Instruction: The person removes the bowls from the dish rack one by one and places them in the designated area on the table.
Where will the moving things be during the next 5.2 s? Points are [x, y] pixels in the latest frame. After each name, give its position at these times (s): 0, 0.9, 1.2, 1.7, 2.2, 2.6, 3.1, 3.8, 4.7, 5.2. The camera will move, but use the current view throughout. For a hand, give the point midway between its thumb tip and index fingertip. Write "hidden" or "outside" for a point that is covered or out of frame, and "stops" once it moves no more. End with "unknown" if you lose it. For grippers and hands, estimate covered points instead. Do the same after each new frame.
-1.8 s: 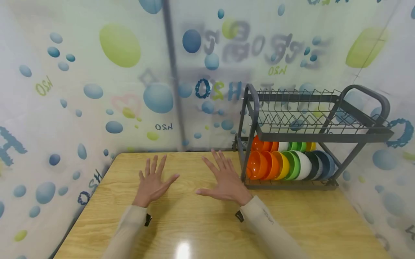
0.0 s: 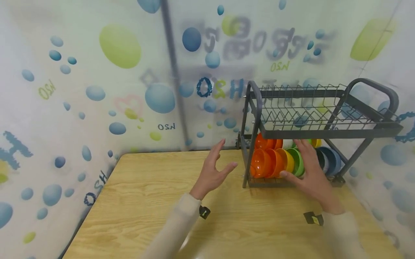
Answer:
blue shallow bowl: [333, 161] [333, 161] [333, 161] [333, 161] [329, 157] [331, 158] [332, 157] [332, 154] [334, 151] [325, 150]
left hand: [227, 151] [251, 142] stops
right hand: [284, 156] [327, 147] [333, 148] [333, 155] [331, 155] [333, 156] [334, 157] [335, 153] [337, 145] [333, 143]

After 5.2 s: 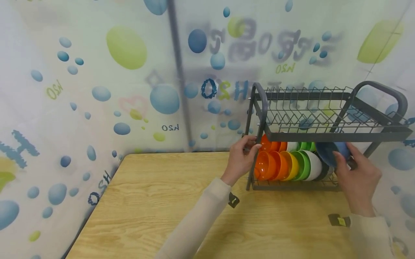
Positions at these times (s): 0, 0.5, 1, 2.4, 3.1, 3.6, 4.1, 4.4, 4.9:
blue shallow bowl: [333, 153] [310, 156] [298, 163] [257, 182] [241, 192] [238, 185] [225, 169] [216, 162] [201, 152]
left hand: [257, 143] [257, 143] [257, 143] [245, 187] [233, 213] [228, 205] [217, 185] [209, 176] [198, 164]
right hand: [340, 146] [322, 150] [313, 157] [267, 173] [250, 179] [247, 172] [257, 155] [256, 146] [253, 138]

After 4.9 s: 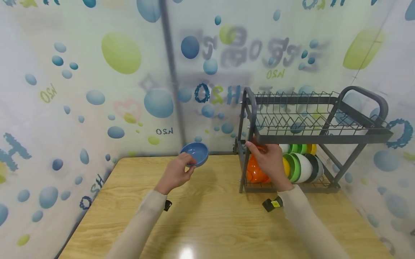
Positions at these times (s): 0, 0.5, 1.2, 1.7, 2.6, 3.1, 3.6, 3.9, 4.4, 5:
blue shallow bowl: [194, 155] [175, 158] [163, 165] stops
left hand: [192, 167] [175, 168] [164, 175] [165, 175] [181, 164] [203, 158] [230, 153] [241, 149] [250, 142] [249, 143]
right hand: [245, 141] [245, 140] [245, 141] [245, 143] [245, 143] [245, 143] [245, 144] [248, 143] [265, 141] [293, 142]

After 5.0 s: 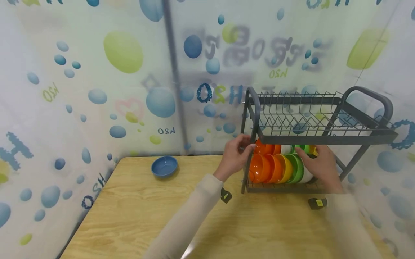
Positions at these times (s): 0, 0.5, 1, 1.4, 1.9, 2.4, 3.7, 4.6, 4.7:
dark flower-shaped bowl: [319, 168] [319, 168] [317, 170] [317, 170] [316, 169] [317, 169] [325, 154] [309, 160] [306, 161]
right hand: [296, 142] [318, 151] [319, 163] [321, 164] [320, 164] [321, 162] [326, 149] [316, 153] [314, 155]

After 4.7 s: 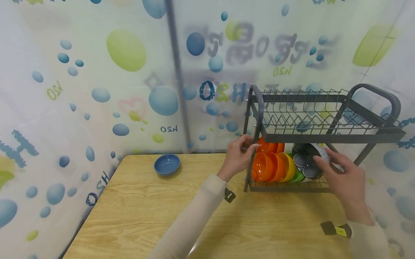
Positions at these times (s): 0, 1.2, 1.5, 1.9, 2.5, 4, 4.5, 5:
dark flower-shaped bowl: [311, 160] [276, 177] [265, 180] [252, 183] [238, 184] [216, 166] [207, 159] [201, 157]
left hand: [255, 144] [248, 149] [244, 165] [240, 193] [231, 206] [211, 182] [203, 172] [198, 168]
right hand: [319, 154] [287, 168] [274, 169] [260, 170] [244, 172] [253, 153] [251, 143] [252, 143]

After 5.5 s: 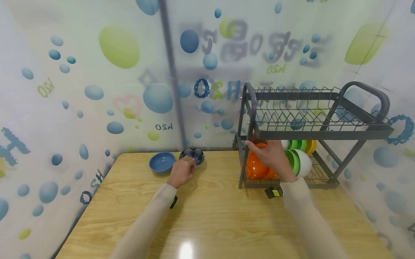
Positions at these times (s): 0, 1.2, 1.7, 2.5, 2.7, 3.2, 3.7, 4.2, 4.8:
left hand: [190, 168] [197, 164] [213, 158] [243, 147] [248, 141] [249, 136] stops
right hand: [245, 139] [245, 140] [246, 141] [247, 141] [254, 141] [272, 141] [296, 149] [304, 158] [304, 159]

